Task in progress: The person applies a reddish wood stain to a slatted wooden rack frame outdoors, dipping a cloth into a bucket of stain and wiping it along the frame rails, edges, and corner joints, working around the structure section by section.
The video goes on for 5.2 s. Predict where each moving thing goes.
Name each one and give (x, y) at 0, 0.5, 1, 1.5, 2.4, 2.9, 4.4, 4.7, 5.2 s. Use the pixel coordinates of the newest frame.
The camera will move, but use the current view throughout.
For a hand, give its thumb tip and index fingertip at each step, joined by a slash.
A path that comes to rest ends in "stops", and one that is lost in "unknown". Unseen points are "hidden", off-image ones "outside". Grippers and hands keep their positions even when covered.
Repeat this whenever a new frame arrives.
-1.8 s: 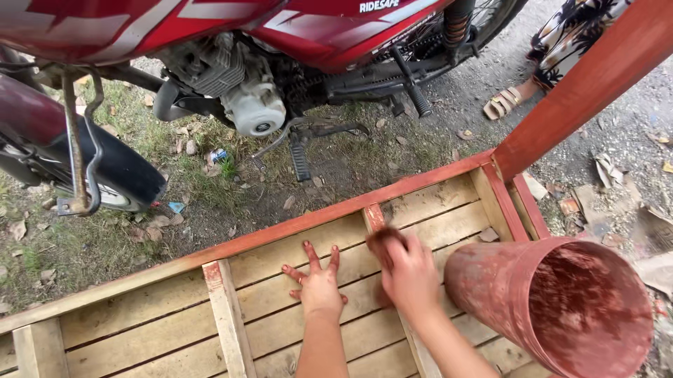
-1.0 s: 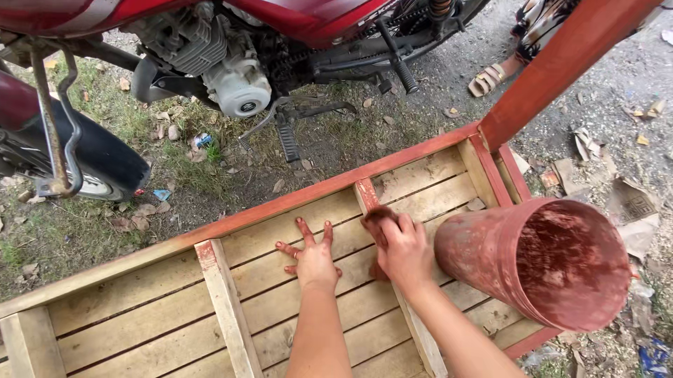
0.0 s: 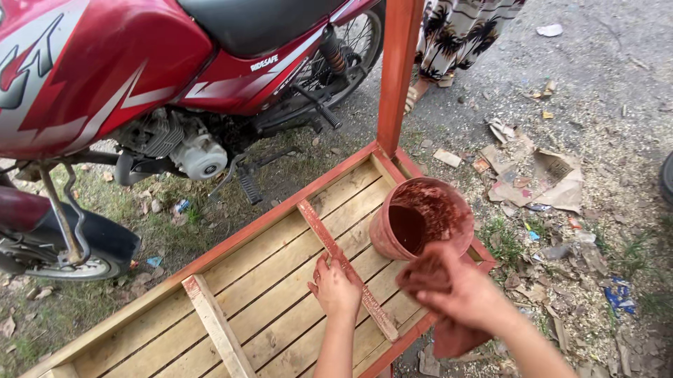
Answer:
reddish-brown stained cloth: (440, 294) (448, 271) (456, 247) (386, 315) (377, 297) (396, 327) (386, 308) (407, 330) (405, 330)
left hand: (348, 270)/(339, 249) (360, 259)/(353, 231) (343, 276)/(332, 254) (324, 297)/(312, 274) (329, 293)/(314, 272) (329, 295)/(315, 274) (327, 293)/(312, 272) (329, 293)/(314, 272) (366, 331)/(352, 310)
right hand: (421, 296)/(424, 258) (400, 231)/(401, 223) (445, 247)/(442, 215) (387, 315)/(386, 287) (377, 296)/(364, 276) (390, 324)/(384, 306) (386, 302)/(378, 292) (403, 336)/(397, 329) (406, 332)/(391, 308)

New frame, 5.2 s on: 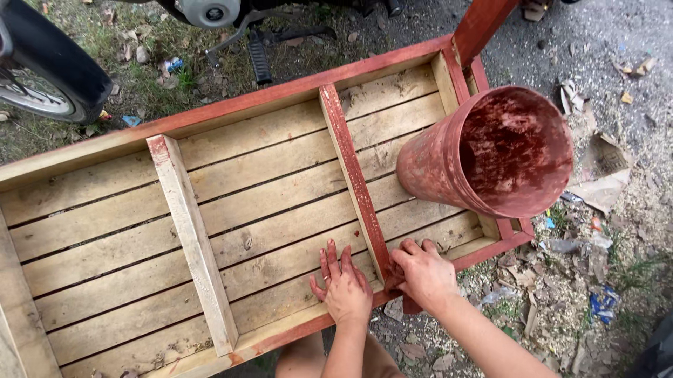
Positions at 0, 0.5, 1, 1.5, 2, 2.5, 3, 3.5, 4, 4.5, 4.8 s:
reddish-brown stained cloth: (402, 281) (400, 281) (394, 272) (399, 280) (397, 282) (389, 252) (344, 158) (376, 245) (368, 220) (338, 133) (343, 147)
left hand: (356, 268)/(347, 243) (354, 269)/(344, 244) (353, 263)/(343, 237) (360, 261)/(354, 226) (375, 259)/(375, 223) (340, 266)/(327, 234) (327, 244)/(310, 216) (325, 210)/(310, 183) (331, 199)/(320, 174) (312, 162)/(302, 137) (310, 160)/(300, 135)
right hand: (402, 283)/(393, 254) (402, 286)/(395, 258) (393, 272)/(394, 242) (398, 283)/(394, 251) (399, 281)/(393, 253) (379, 251)/(396, 228) (341, 141)/(348, 132) (375, 235)/(379, 221) (365, 209)/(372, 197) (335, 121)/(343, 112) (338, 134)/(349, 123)

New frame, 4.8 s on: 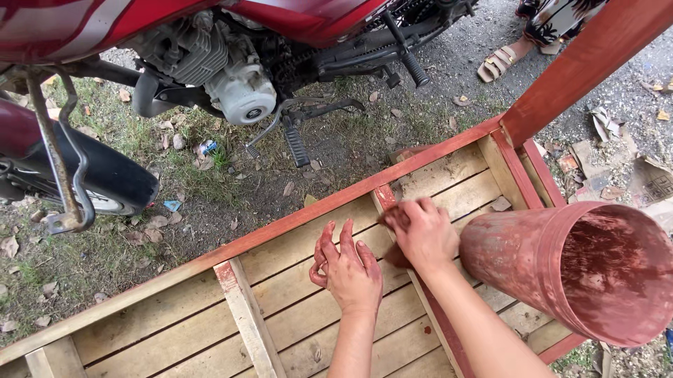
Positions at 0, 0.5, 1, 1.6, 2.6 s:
reddish-brown stained cloth: (395, 231) (389, 213) (384, 206) (410, 263) (450, 349)
left hand: (363, 247)/(350, 223) (364, 249)/(353, 225) (370, 244)/(360, 220) (376, 259)/(367, 234) (426, 363)/(413, 333)
right hand: (388, 218)/(399, 207) (383, 194)/(395, 188) (379, 183)/(390, 175) (404, 244)/(415, 235) (448, 340)/(449, 327)

